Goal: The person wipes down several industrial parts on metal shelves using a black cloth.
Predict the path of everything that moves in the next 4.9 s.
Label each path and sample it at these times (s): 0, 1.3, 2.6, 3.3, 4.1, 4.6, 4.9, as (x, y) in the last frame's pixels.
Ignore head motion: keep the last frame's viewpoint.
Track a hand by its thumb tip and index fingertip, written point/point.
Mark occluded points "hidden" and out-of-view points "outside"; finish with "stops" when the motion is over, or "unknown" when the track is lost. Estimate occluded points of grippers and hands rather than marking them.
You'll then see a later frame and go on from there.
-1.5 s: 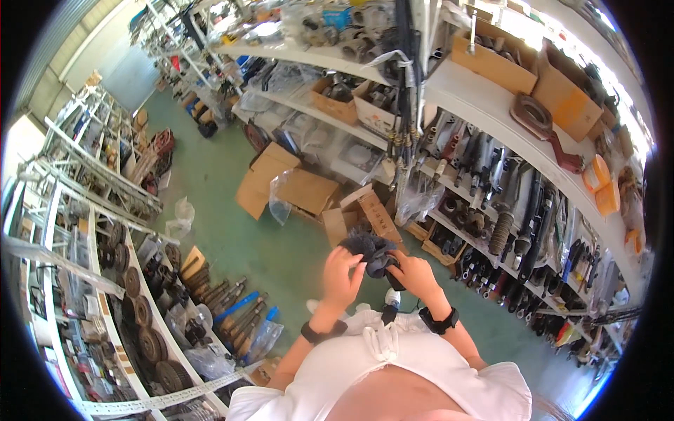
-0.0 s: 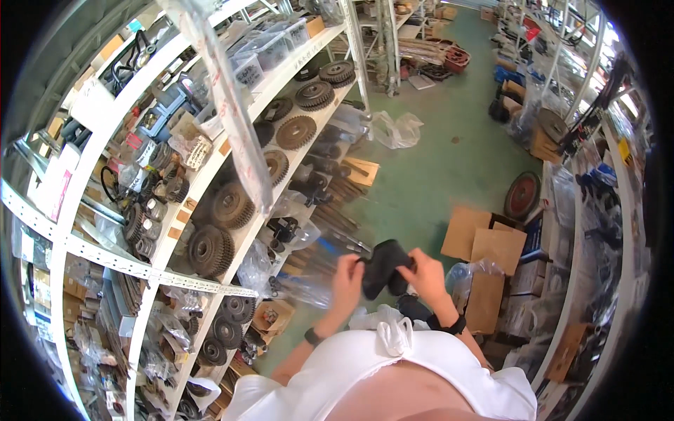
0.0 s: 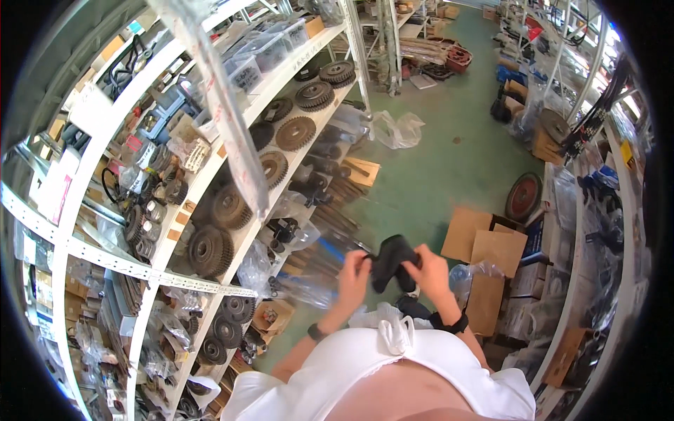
black cloth: (391, 261) (364, 91) (255, 42) (249, 47) (222, 46) (245, 40) (220, 54)
left hand: (366, 262)/(363, 257) (346, 129)/(341, 125) (250, 67)/(230, 58) (241, 64)/(228, 49) (214, 62)/(199, 39) (235, 50)/(231, 22) (206, 76)/(193, 48)
right hand: (403, 265)/(415, 258) (378, 93)/(380, 79) (250, 33)/(245, 11) (245, 30)/(234, 17) (222, 38)/(208, 27) (247, 29)/(233, 14) (225, 45)/(209, 28)

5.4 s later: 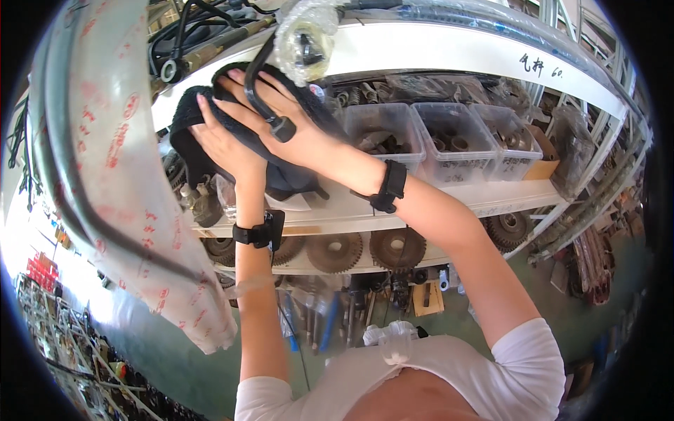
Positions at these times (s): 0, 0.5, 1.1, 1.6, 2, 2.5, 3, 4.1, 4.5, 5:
black cloth: (251, 137) (362, 117) (429, 98) (506, 117) (542, 120) (565, 116) (589, 136) (583, 123) (577, 142) (542, 209)
left hand: (243, 110)/(200, 96) (365, 114)/(327, 69) (428, 105)/(422, 47) (486, 121)/(491, 75) (523, 117)/(536, 78) (556, 103)/(577, 77) (589, 112)/(610, 105) (572, 96)/(589, 90) (566, 130)/(579, 126) (531, 246)/(538, 234)
right hand: (252, 121)/(221, 98) (383, 101)/(352, 73) (442, 100)/(450, 51) (512, 116)/(527, 77) (546, 116)/(557, 86) (570, 111)/(582, 83) (599, 124)/(609, 104) (596, 114)/(608, 93) (594, 133)/(588, 118) (527, 229)/(528, 213)

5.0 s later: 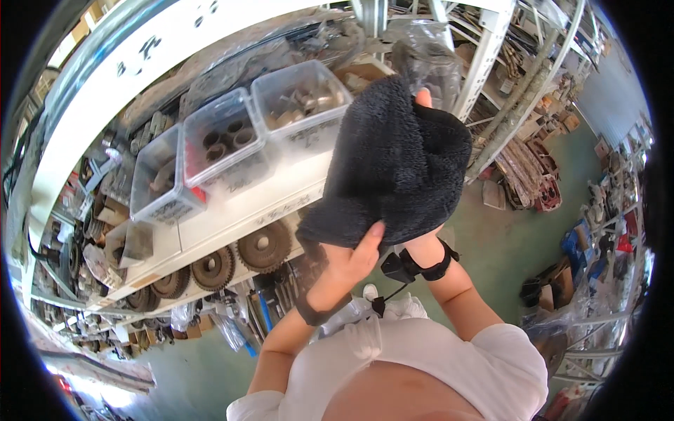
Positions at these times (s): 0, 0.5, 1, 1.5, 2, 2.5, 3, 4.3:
black cloth: (392, 168) (315, 197) (264, 223) (215, 241) (213, 243) (212, 239) (213, 238) (251, 223)
left hand: (374, 228)/(373, 216) (337, 247)/(323, 228) (255, 264)/(244, 257) (193, 224)/(154, 221) (184, 216)/(166, 215) (179, 219)/(167, 218) (177, 223)/(162, 218) (241, 217)/(231, 216)
right hand: (387, 193)/(385, 172) (302, 208)/(303, 171) (231, 240)/(225, 209) (212, 219)/(218, 195) (219, 220)/(222, 203) (219, 222)/(226, 206) (216, 223)/(221, 208) (274, 214)/(277, 197)

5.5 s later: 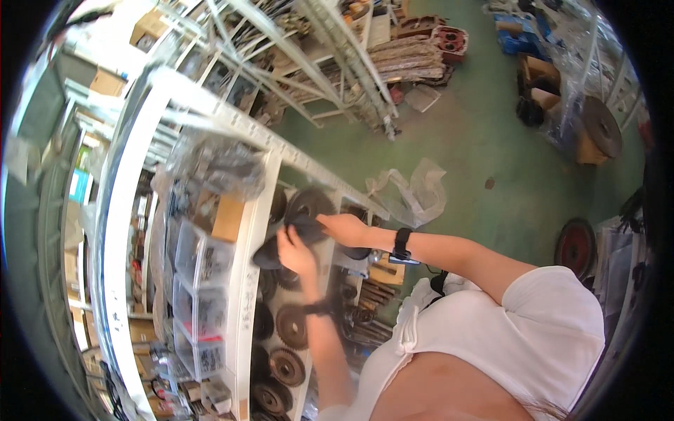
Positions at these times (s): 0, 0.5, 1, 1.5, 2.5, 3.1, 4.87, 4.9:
black cloth: (293, 238) (449, 170) (491, 126) (546, 104) (622, 116) hidden hidden hidden
left hand: (291, 225)/(286, 225) (436, 160)/(428, 158) (476, 127)/(471, 125) (536, 108)/(540, 112) (624, 123)/(622, 123) unknown
right hand: (325, 231)/(325, 222) (451, 157)/(450, 145) (502, 119)/(500, 107) (559, 106)/(560, 93) (627, 131)/(629, 124) unknown

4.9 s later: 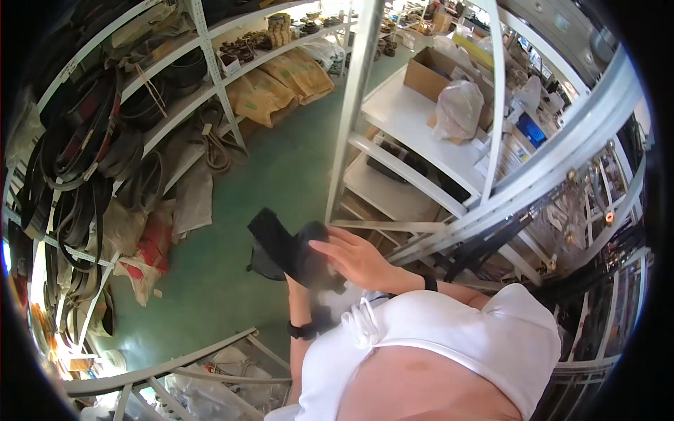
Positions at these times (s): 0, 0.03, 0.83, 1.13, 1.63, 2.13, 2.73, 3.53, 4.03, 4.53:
black cloth: (292, 250) (294, 246) (373, 122) (380, 136) (350, 128) (392, 130) (399, 166) (390, 169) (396, 171) (395, 152)
left hand: (317, 251)/(307, 236) (318, 246)/(306, 231) (373, 141)/(371, 123) (382, 156)/(384, 143) (336, 146)/(345, 136) (388, 142)/(412, 123) (421, 184)/(452, 188) (415, 172)/(429, 173) (417, 162)/(420, 162) (403, 157)/(409, 150)
right hand: (330, 262)/(311, 245) (329, 257)/(312, 239) (363, 121)/(397, 103) (365, 137)/(390, 125) (344, 117)/(376, 117) (387, 140)/(416, 137) (409, 166)/(432, 173) (432, 169)/(450, 178) (448, 166)/(463, 170) (421, 139)/(441, 144)

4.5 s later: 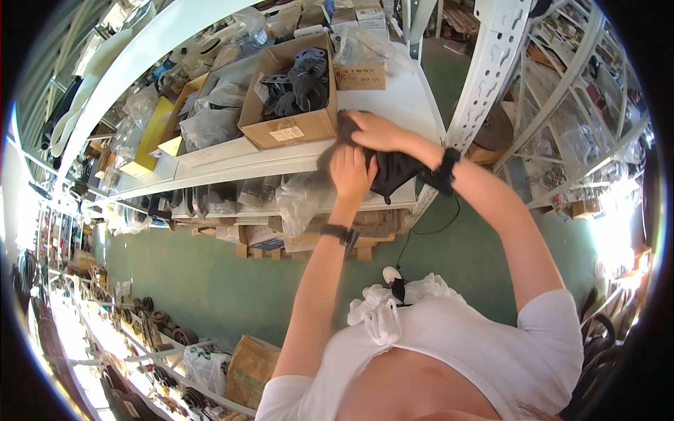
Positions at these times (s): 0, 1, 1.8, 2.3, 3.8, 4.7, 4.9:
black cloth: (374, 163) (303, 167) (226, 179) (214, 184) (111, 211) (133, 172) (133, 169)
left hand: (370, 156)/(359, 153) (302, 183)/(297, 172) (227, 192)/(221, 181) (219, 205)/(212, 192) (111, 221)/(109, 217) (124, 187)/(120, 176) (124, 185)/(122, 175)
right hand: (353, 136)/(338, 118) (289, 166)/(274, 153) (215, 176)/(203, 162) (206, 185)/(193, 172) (115, 203)/(110, 191) (135, 155)/(149, 138) (134, 147)/(145, 133)

